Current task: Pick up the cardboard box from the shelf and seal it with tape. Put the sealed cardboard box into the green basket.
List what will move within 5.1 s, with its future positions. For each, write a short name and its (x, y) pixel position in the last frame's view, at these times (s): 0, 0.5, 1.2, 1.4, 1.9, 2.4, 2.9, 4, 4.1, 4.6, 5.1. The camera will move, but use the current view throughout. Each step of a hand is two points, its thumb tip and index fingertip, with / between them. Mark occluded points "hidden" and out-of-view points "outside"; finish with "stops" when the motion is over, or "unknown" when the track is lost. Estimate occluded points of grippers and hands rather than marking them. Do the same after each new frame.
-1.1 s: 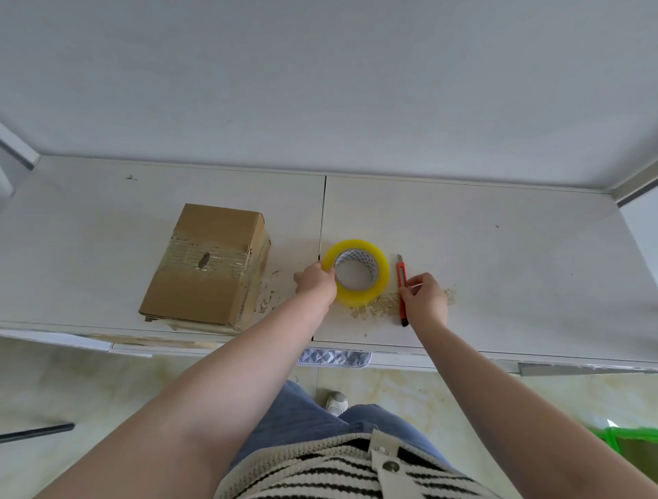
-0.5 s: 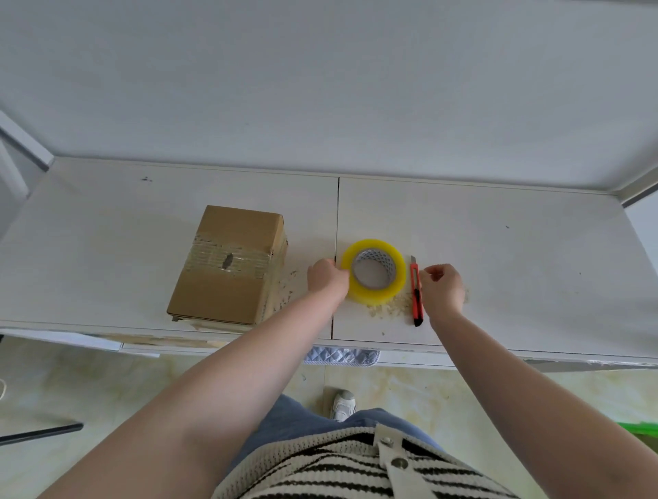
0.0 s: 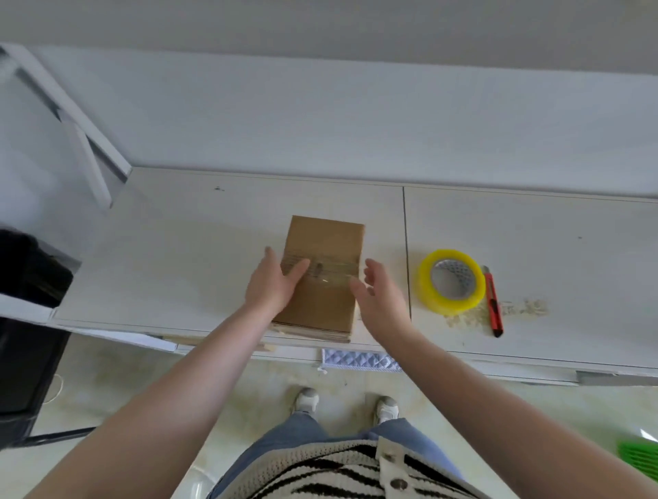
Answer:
brown cardboard box with torn shipping label: (320, 277) (325, 276) (324, 277) (324, 263) (334, 272) (333, 256) (363, 264) outside outside outside outside
left hand: (305, 259)/(274, 254) (304, 266)/(290, 272) (339, 257)/(322, 218) (338, 220)/(303, 208) (336, 246)/(322, 248) (293, 233)/(323, 252) (347, 233)/(344, 237) outside outside outside outside
right hand: (354, 276)/(359, 262) (347, 263)/(352, 262) (344, 261)/(337, 262) (346, 246)/(343, 230) (339, 247)/(341, 259) (345, 242)/(346, 255) (369, 255)/(382, 247) outside outside outside outside

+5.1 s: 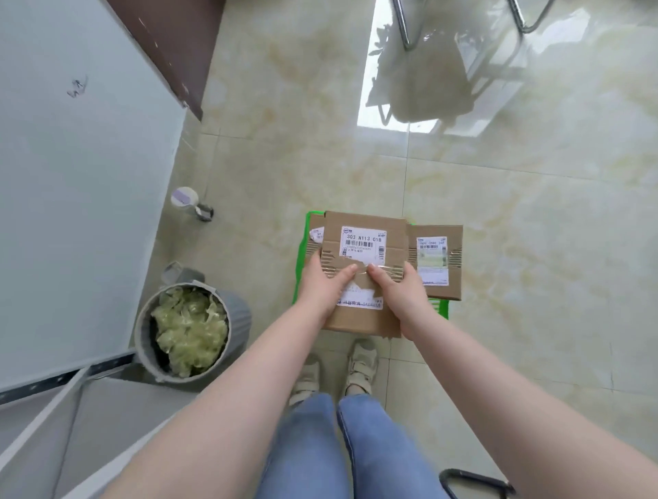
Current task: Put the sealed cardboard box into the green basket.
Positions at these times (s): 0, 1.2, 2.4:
brown cardboard box with torn shipping label: (363, 274) (344, 244) (350, 245)
left hand: (357, 267)/(337, 253) (341, 241)/(325, 229) (347, 241)/(320, 226)
right hand: (367, 264)/(378, 262) (347, 236)/(361, 232) (356, 242)/(376, 237)

